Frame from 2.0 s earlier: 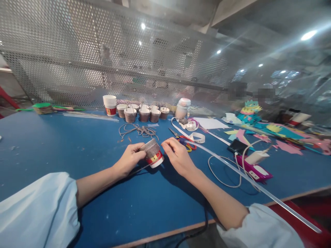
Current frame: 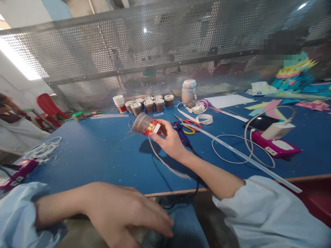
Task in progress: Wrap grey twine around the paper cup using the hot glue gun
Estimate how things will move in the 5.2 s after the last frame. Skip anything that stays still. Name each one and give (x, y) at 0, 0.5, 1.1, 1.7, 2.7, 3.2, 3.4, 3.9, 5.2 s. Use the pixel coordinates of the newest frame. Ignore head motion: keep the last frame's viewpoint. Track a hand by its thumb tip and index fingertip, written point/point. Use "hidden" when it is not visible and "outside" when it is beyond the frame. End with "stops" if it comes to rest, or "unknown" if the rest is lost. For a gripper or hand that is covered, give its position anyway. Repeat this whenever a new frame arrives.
red and white paper cup wrapped in twine: (147, 126) (146, 130) (143, 136) (144, 139) (144, 139) (145, 136) (146, 135) (145, 137) (146, 140)
strand of grey twine: (162, 162) (157, 157) stops
left hand: (143, 243)/(177, 232) (144, 131)/(144, 126) (145, 142)/(147, 137) (146, 144)/(149, 141) (147, 146)/(149, 143) (146, 143)/(146, 140) (147, 143)/(144, 138) (146, 142)/(146, 141) (149, 147)/(146, 147)
right hand: (150, 134)/(155, 122) (150, 140)/(153, 127) (150, 140)/(149, 140) (152, 139)/(151, 141) (152, 138)/(153, 141) (150, 144)/(151, 135) (151, 143)/(152, 134) (149, 143)/(149, 136) (153, 141)/(153, 144)

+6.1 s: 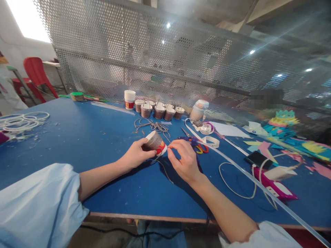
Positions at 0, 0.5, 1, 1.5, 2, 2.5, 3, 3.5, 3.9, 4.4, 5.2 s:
red and white paper cup wrapped in twine: (156, 143) (154, 141) (148, 136) (150, 137) (150, 138) (151, 139) (151, 139) (152, 141) (153, 141) (153, 142) (155, 143)
dark blue hot glue gun: (190, 143) (190, 143) (186, 140) (177, 142) (173, 150) (172, 150) (173, 151) (177, 147) (177, 148) (179, 146) (183, 146)
left hand: (157, 152)/(156, 148) (154, 149)/(153, 146) (153, 140)/(150, 140) (153, 143)/(151, 142) (153, 144)/(152, 143) (155, 145)/(151, 144) (154, 146)/(151, 145) (154, 147)/(152, 145) (154, 148)/(152, 145) stops
right hand: (171, 149)/(169, 150) (194, 162)/(197, 165) (183, 145)/(184, 146) (173, 146)/(176, 152) (170, 155)/(172, 157) (170, 155)/(173, 158) (171, 155)/(174, 158) (173, 152)/(180, 159) (173, 153)/(180, 159) (174, 151)/(182, 159) (177, 150)/(183, 158)

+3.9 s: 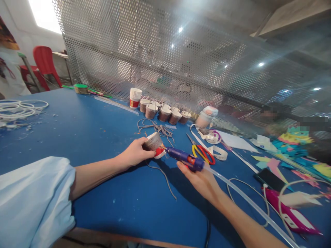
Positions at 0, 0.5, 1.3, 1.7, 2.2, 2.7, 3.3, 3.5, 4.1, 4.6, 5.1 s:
dark blue hot glue gun: (186, 158) (187, 157) (191, 156) (191, 156) (185, 163) (191, 154) (183, 161) (188, 159) (188, 158) (194, 150) (190, 149)
right hand: (178, 162)/(185, 171) (180, 161)/(188, 170) (183, 160)/(187, 168) (183, 161)/(191, 171) (176, 169)/(183, 174) (183, 159)/(191, 169) (176, 166)/(180, 171) (180, 162)/(186, 172) (180, 162)/(187, 172) (186, 153)/(189, 164) (187, 150)/(187, 153)

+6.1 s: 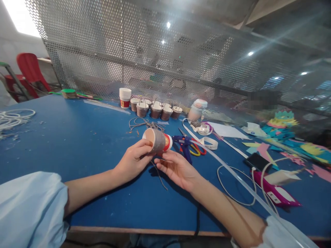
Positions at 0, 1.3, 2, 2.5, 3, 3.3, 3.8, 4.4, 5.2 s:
red and white paper cup wrapped in twine: (158, 141) (157, 154) (158, 155) (158, 155) (158, 157) (158, 158) (160, 152) (156, 151) (157, 153)
strand of grey twine: (159, 174) (164, 178) (164, 179) (165, 179) (165, 180) (166, 181) (172, 184) (169, 180) (168, 182)
left hand: (155, 153)/(158, 157) (153, 162)/(156, 158) (153, 162)/(158, 158) (152, 163)/(156, 159) (150, 164)/(154, 160) (151, 164)/(154, 160) (151, 162)/(156, 156) (155, 156)/(154, 155) (157, 161)/(159, 158)
right hand: (161, 155)/(160, 150) (166, 156)/(165, 160) (167, 156)/(166, 159) (168, 156)/(167, 159) (168, 155)/(168, 158) (168, 154)/(168, 157) (161, 165)/(164, 147) (165, 157)/(163, 153) (165, 158)/(164, 161)

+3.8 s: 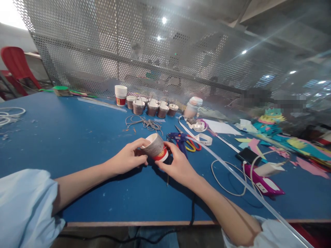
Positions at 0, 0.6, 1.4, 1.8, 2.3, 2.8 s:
left hand: (148, 159)/(153, 152) (152, 152)/(151, 152) (153, 157)/(155, 154) (156, 158)/(153, 155) (155, 158)/(152, 155) (153, 159)/(152, 156)
right hand: (158, 161)/(160, 144) (161, 153)/(160, 149) (162, 154)/(161, 157) stops

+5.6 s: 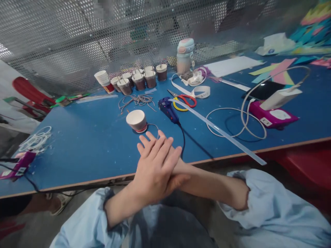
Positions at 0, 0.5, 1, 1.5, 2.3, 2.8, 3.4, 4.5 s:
red and white paper cup wrapped in twine: (137, 121) (139, 121) (146, 113) (141, 113) (145, 116) (143, 115) (144, 116) (147, 116)
dark blue hot glue gun: (168, 109) (168, 109) (168, 109) (168, 109) (167, 105) (168, 109) (167, 116) (169, 114)
strand of grey twine: (154, 126) (154, 126) (159, 129) (149, 131) (160, 119) (152, 122) (152, 126) (157, 128)
left hand: (190, 183)/(186, 154) (140, 127)/(139, 125) (147, 112)/(147, 113) (142, 110)/(141, 112) (146, 121)/(144, 117) (145, 122)/(144, 118) (148, 122)/(145, 119) (147, 124)/(147, 120)
right hand: (143, 157)/(141, 138) (163, 129)/(171, 131) (157, 121)/(156, 113) (160, 149)/(163, 148) (166, 110)/(168, 112) (166, 116)/(169, 120) (163, 121)/(172, 125) (166, 119)/(176, 123)

